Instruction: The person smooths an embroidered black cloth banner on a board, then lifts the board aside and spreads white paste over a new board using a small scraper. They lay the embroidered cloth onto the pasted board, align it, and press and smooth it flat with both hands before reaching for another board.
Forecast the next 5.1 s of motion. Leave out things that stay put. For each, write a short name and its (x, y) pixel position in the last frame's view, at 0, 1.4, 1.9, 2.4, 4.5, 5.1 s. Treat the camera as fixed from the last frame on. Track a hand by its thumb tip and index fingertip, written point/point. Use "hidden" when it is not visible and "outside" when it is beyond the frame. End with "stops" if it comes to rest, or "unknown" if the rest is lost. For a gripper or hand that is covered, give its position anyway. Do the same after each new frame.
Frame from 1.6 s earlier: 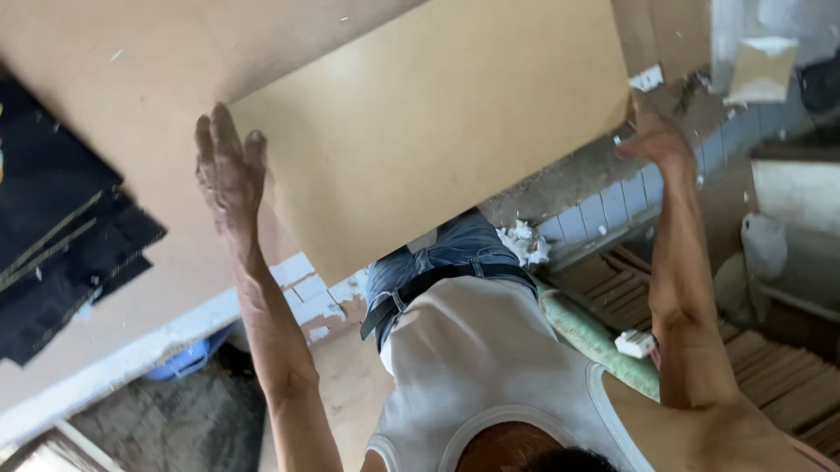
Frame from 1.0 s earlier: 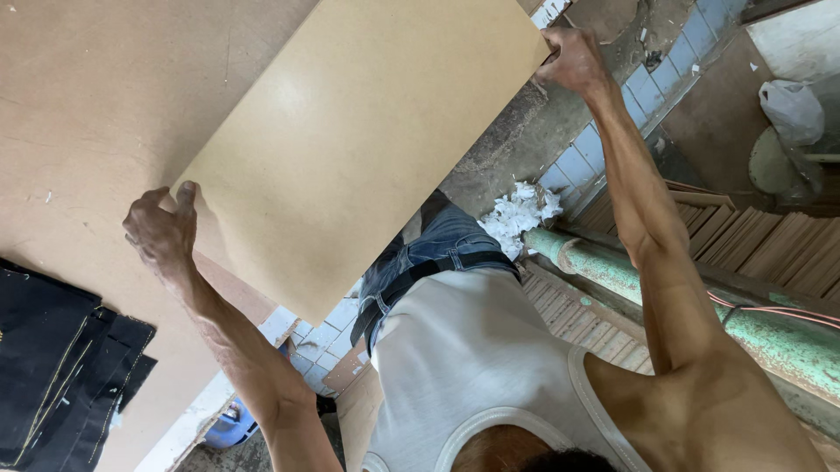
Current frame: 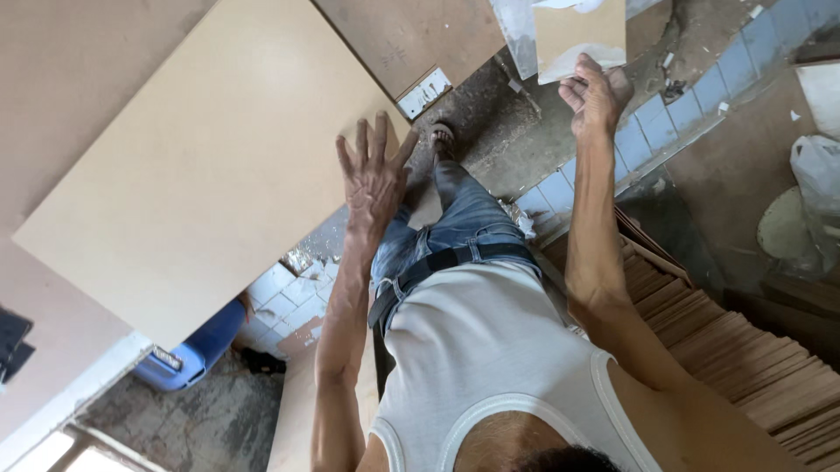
large tan fibreboard sheet: (217, 157) (273, 183) (291, 177) (303, 221) (360, 188) (346, 191)
small square scraper: (579, 37) hidden hidden (497, 71) (415, 123) (447, 95)
left hand: (395, 166)/(409, 129) (338, 260)/(337, 265) (335, 253)/(338, 256) (346, 260)/(346, 256) (240, 261)/(262, 248) (245, 250)/(256, 239)

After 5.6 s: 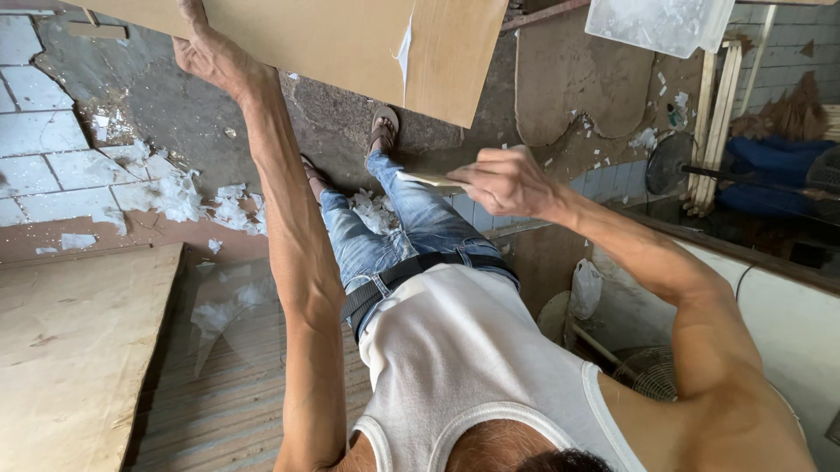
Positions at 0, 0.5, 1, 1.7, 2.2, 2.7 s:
large tan fibreboard sheet: (322, 39) (282, 34) (264, 33) (275, 56) (259, 50) (187, 43)
small square scraper: (433, 180) (447, 32) (415, 9) (477, 148) (426, 133) (530, 98)
left hand: outside outside (186, 10)/outside (151, 29)/(161, 21) (150, 45)/(157, 39) (102, 75)/(106, 65)
right hand: (469, 166)/(459, 162) (467, 55)/(459, 45) (450, 47)/(426, 42) (508, 141)/(489, 131) (459, 144)/(447, 136) (548, 118)/(546, 112)

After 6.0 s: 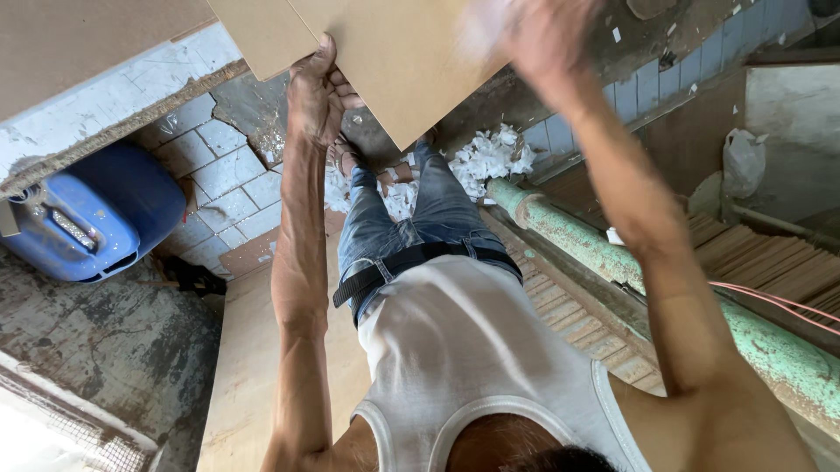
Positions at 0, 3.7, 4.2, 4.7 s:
large tan fibreboard sheet: (407, 46) outside outside outside
small square scraper: (488, 26) outside outside outside
left hand: (322, 38)/(356, 48) (319, 57)/(345, 69) (318, 62)/(342, 74) (321, 60)/(347, 69)
right hand: (507, 10)/outside outside outside outside

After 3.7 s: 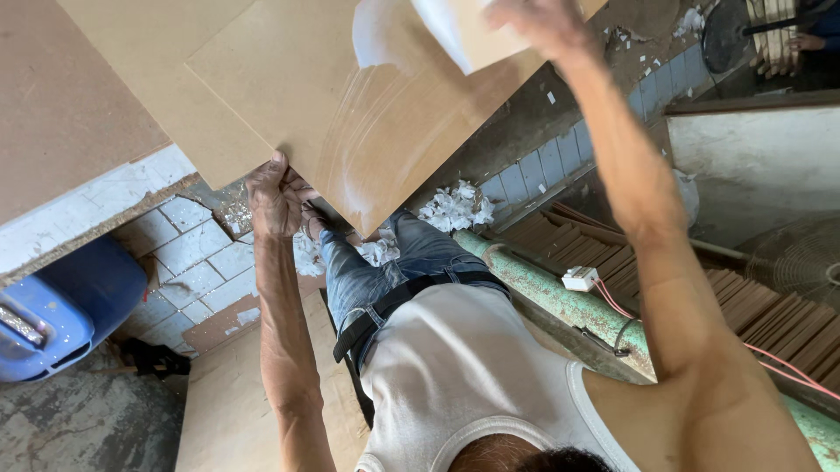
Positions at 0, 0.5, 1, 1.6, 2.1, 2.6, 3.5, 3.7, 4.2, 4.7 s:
large tan fibreboard sheet: (381, 72) (374, 81) (372, 83) (371, 87) (345, 107) (394, 99) (417, 98) (418, 97) (405, 101) (396, 96)
small square scraper: (475, 26) (442, 35) (408, 45) (508, 106) (493, 113) (494, 109) (495, 102) (416, 172) (582, 120) (515, 118)
left hand: (275, 154)/(300, 160) (274, 158)/(298, 165) (277, 156)/(302, 160) (224, 67)/(208, 43) (262, 137)/(237, 115) (367, 171)/(364, 159) (357, 124)/(362, 126) (365, 130)/(370, 131) (384, 162)/(393, 161) (383, 150)/(391, 154)
right hand: (486, 23)/(488, 28) (526, 19)/(523, 9) (421, 49)/(427, 39) (527, 119)/(524, 117) (514, 114)/(511, 111) unknown

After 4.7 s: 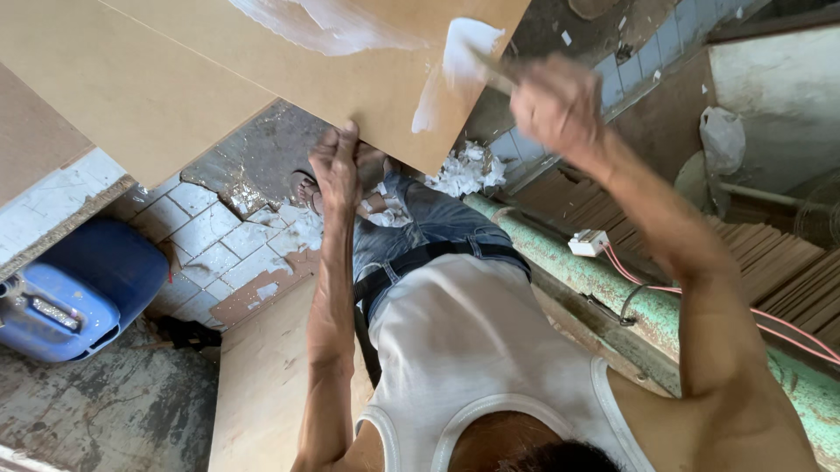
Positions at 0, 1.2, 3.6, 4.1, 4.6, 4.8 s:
large tan fibreboard sheet: (354, 55) (276, 41) (270, 18) (276, 29) (262, 50) (270, 68)
small square scraper: (490, 68) (477, 47) outside outside (406, 24) (388, 46)
left hand: (347, 119)/(360, 122) (361, 89)/(369, 88) (379, 115)/(380, 110) (216, 212)/(225, 204) (257, 212)/(257, 213) (265, 212)/(264, 212)
right hand: (512, 76)/(516, 86) (504, 63)/(506, 54) outside outside unknown

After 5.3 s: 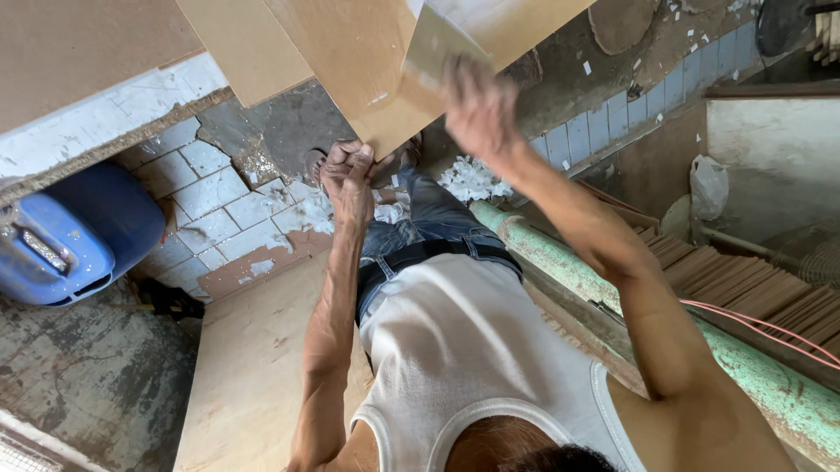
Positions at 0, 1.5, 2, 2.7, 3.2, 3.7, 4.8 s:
large tan fibreboard sheet: (413, 42) (469, 20) (416, 12) (413, 10) (402, 21) (467, 7) (428, 61)
small square scraper: (442, 50) (356, 201) (378, 120) (405, 25) outside outside (325, 174)
left hand: (362, 150)/(361, 153) (276, 147)/(359, 107) (289, 146)/(333, 119) (275, 162)/(335, 126) (272, 157)/(330, 118) (278, 131)/(341, 94) (268, 100)/(322, 78)
right hand: (457, 86)/(453, 59) (401, 179)/(400, 179) unknown

